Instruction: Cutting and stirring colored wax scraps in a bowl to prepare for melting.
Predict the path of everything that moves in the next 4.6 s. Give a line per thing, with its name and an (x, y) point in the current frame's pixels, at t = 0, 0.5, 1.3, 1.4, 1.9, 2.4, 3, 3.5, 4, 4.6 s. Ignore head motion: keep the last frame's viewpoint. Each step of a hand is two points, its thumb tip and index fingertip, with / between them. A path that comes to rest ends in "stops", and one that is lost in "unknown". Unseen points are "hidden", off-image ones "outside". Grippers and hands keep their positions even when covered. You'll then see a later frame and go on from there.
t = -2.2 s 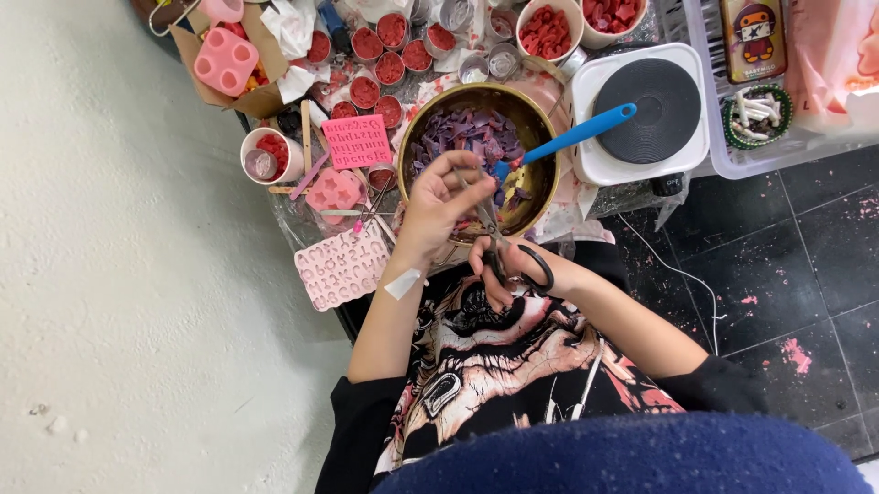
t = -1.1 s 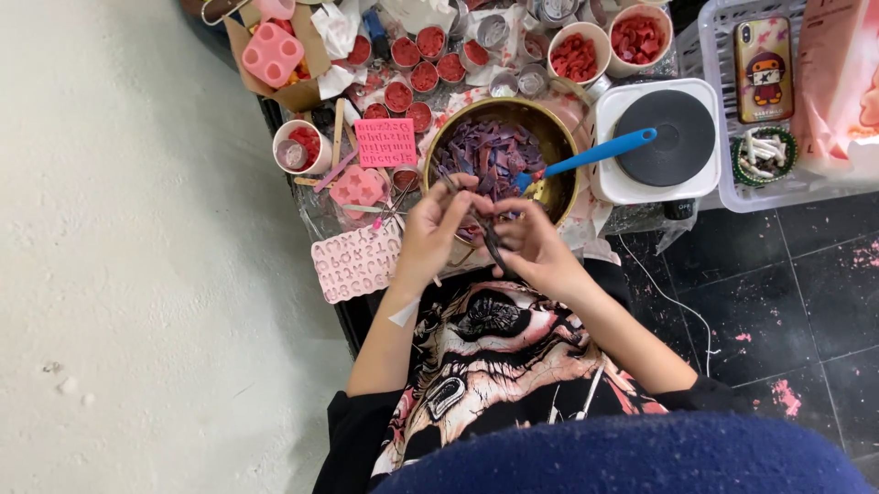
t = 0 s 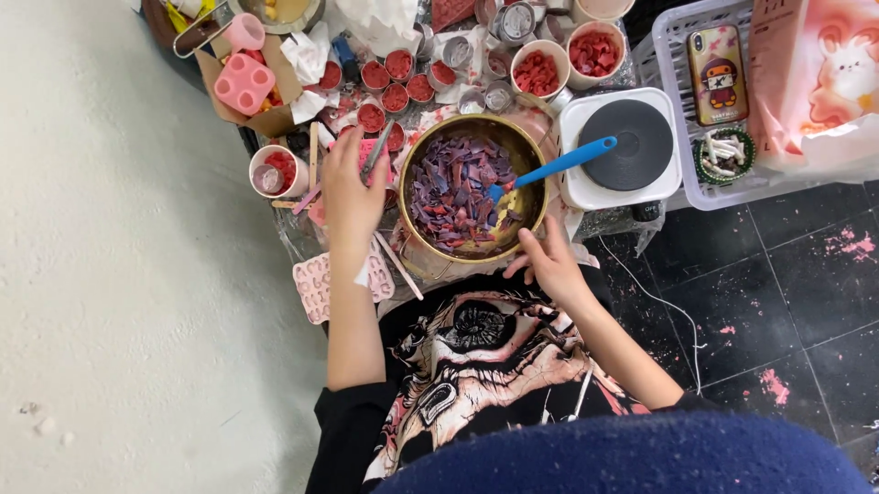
black-handled scissors: (371, 159) (361, 182) stops
gold pot of wax scraps: (474, 187) (472, 186) (472, 186) (470, 185) (536, 139) (639, 135) (540, 125) (626, 104) (658, 111) (650, 117)
pale pink paper sheet: hidden hidden hidden hidden (442, 179) (442, 179) (426, 173) (432, 171) (469, 173) (468, 176)
left hand: (383, 155)/(361, 130) (508, 195)/(504, 181) (469, 209)/(456, 190) (487, 206)/(471, 180) (546, 140)/(535, 128) (622, 104)/(604, 57) (452, 189)/(477, 177) (411, 210)/(381, 196) (510, 235)/(488, 185) (510, 259)/(501, 185)
right hand: (523, 233)/(528, 209) (516, 235)/(522, 207) (516, 234)/(515, 208) (514, 235)/(514, 209) (577, 211)/(580, 180) (673, 210)/(671, 196) (595, 196)/(591, 174) (669, 177)/(671, 163) (691, 185)/(690, 181) (669, 193)/(693, 207)

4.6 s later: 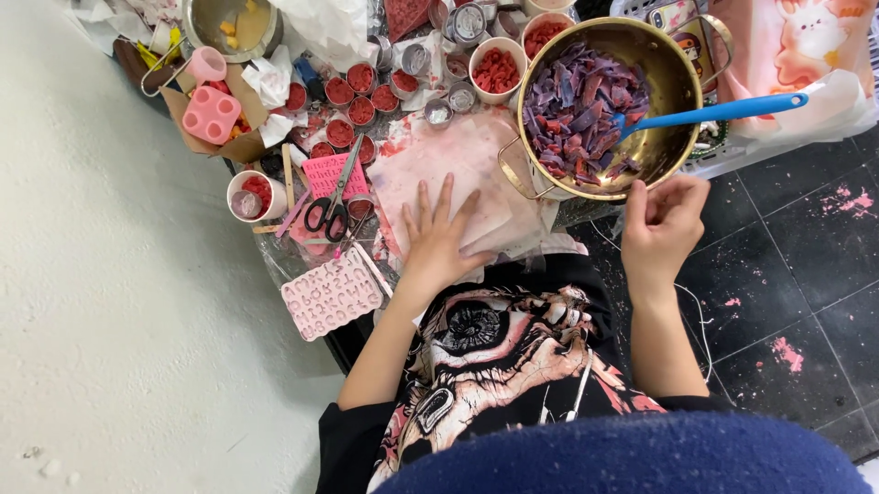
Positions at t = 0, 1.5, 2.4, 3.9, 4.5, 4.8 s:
gold pot of wax scraps: (610, 110) (601, 154) (624, 128) stops
pale pink paper sheet: (442, 185) (378, 107) stops
flat purple wax piece: hidden (614, 94) (601, 153) (590, 161) (607, 145) (615, 151)
left hand: (494, 261)/(477, 191) (606, 75)/(598, 73) (590, 157)/(595, 148) (578, 167)/(578, 159) (581, 153)/(585, 144) (602, 156)/(607, 140)
right hand: (638, 181)/(662, 192) (580, 246)/(623, 231) (643, 182)/(675, 153) (659, 133)/(675, 127) (621, 157)/(635, 133) (616, 164)/(631, 129)

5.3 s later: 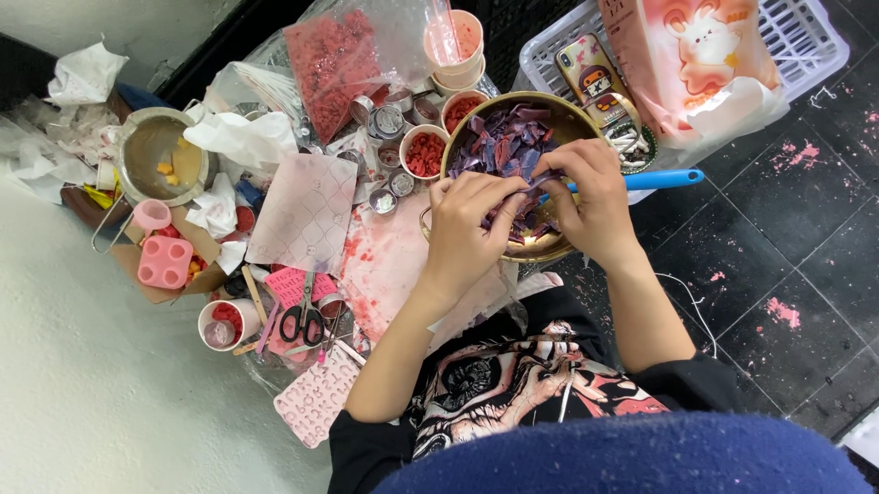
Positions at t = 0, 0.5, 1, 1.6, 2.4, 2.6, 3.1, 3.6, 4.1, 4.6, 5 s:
blue spatula: (626, 181) (626, 181) (626, 181) (617, 181) (575, 188) (572, 222) (571, 141) (600, 181) (585, 195) (596, 227) (561, 192)
flat purple wax piece: (536, 184) (525, 201) hidden hidden hidden hidden hidden hidden hidden hidden hidden
left hand: (523, 198)/(522, 186) (514, 211)/(516, 200) (512, 213)/(503, 181) (470, 236)/(432, 204) (453, 222)/(425, 187) (443, 242)/(414, 196) (463, 249)/(425, 208) (466, 255)/(436, 211) (456, 250)/(426, 211) (465, 253)/(437, 224) (451, 251)/(428, 234)
right hand: (546, 183)/(542, 170) (585, 140)/(586, 131) (597, 153)/(601, 130) (658, 160)/(650, 162) (632, 228)/(619, 199) (627, 247)/(611, 223) (630, 140)/(612, 142) (689, 185)/(644, 195) (650, 191)/(620, 208) (677, 216)/(636, 227) (653, 178)/(623, 188)

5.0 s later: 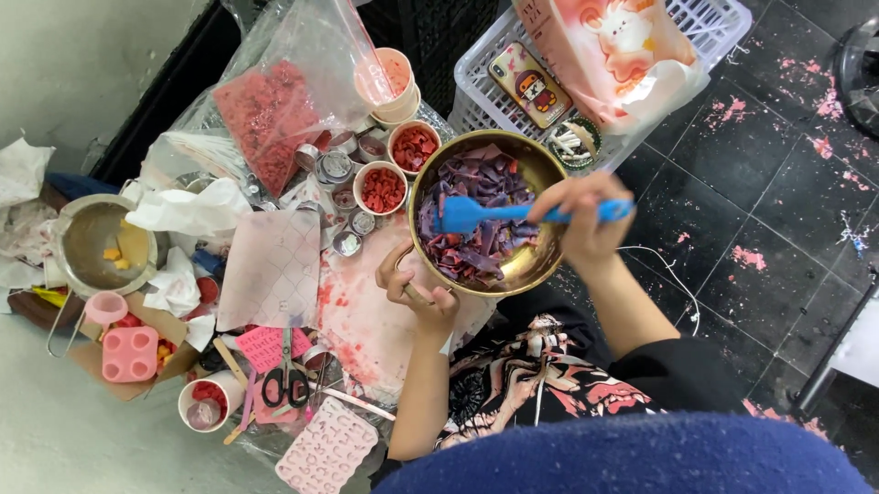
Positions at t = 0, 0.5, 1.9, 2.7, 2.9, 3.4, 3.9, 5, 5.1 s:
gold pot of wax scraps: (490, 211) (487, 207) (472, 198) (495, 208) (493, 213) (490, 202) (493, 202) (496, 209) (495, 211)
blue spatula: (533, 213) (613, 194) (548, 187) (575, 197) (596, 190) (561, 205) (599, 210) (629, 217) (585, 224)
right hand: (615, 182)/(588, 193) (698, 175)/(659, 187) (547, 229)/(531, 233) (638, 172)/(622, 172) (661, 189)/(649, 169) (589, 215)/(569, 212) (652, 190)/(626, 203) (689, 195)/(647, 211) (644, 202)/(608, 215)

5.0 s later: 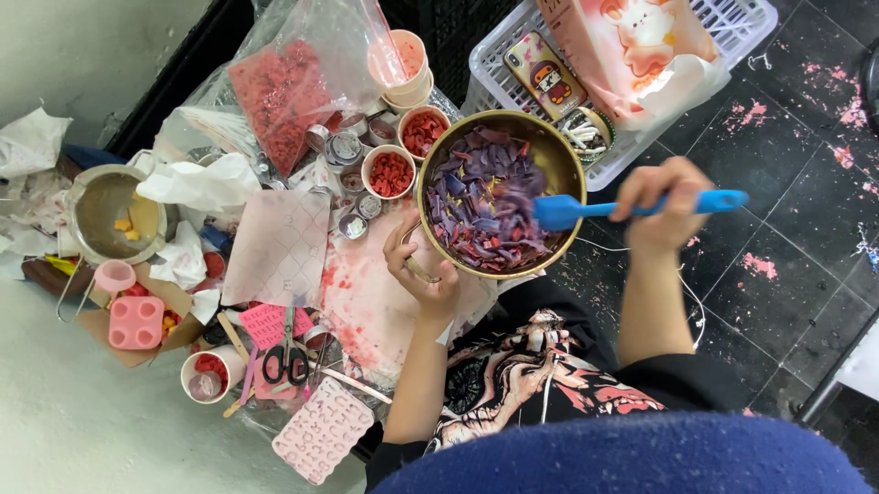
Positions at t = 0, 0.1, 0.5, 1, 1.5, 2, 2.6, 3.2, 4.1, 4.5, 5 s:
blue spatula: (636, 207) (591, 213) (623, 211) (563, 213) (573, 181) (609, 161) (649, 200) (564, 155) (583, 88) (575, 130) (563, 145)
left hand: (449, 257)/(412, 242) (446, 256)/(411, 243) (449, 253)/(416, 242) (448, 257)/(415, 238) (454, 258)/(417, 241) (446, 261)/(420, 249) (466, 262)/(424, 248) (478, 262)/(434, 253) (457, 263)/(424, 249) (463, 273)/(421, 244) (472, 274)/(429, 246)
right hand: (698, 184)/(654, 202) (650, 189)/(614, 204) (682, 179)/(657, 193) (607, 187)/(589, 198) (615, 192)/(598, 179) (666, 155)/(628, 153) (692, 171)/(660, 200) (587, 138)/(570, 157) (611, 27)/(590, 77) (577, 84)/(570, 129) (589, 103)/(566, 147)

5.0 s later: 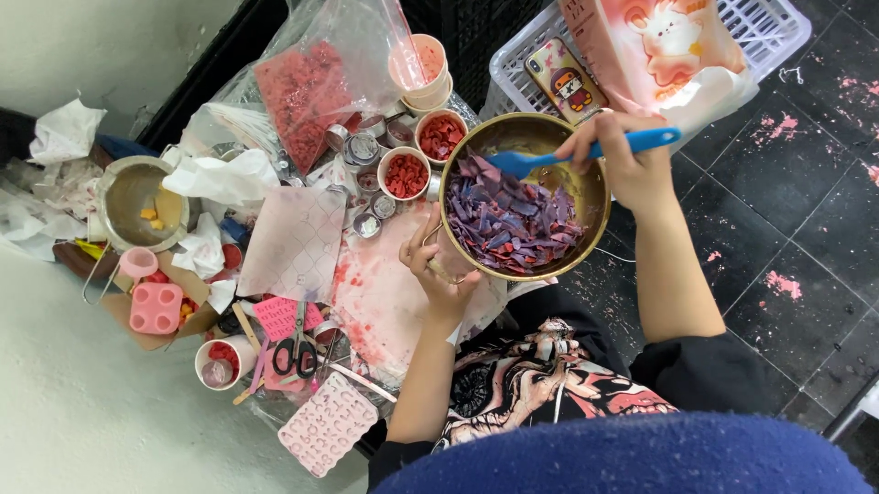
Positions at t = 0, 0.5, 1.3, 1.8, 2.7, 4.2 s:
gold pot of wax scraps: (525, 196) (523, 192) (527, 189) (528, 187) (522, 177) (522, 177)
blue spatula: (580, 151) (558, 197) (563, 215) (617, 160) (610, 134) (537, 171)
pale pink paper sheet: (294, 244) (294, 244) (294, 244) (294, 244) (294, 244) (276, 245)
left hand: (481, 274)/(440, 244) (488, 273)/(443, 241) (490, 271)/(445, 240) (490, 271)/(443, 239) (404, 230)/(405, 196) (327, 286)/(315, 282)
right hand: (607, 110)/(582, 153) (577, 159)/(562, 198) (603, 185)/(567, 218) (673, 138)/(625, 156) (678, 99)/(695, 92) (419, 291)/(406, 295)

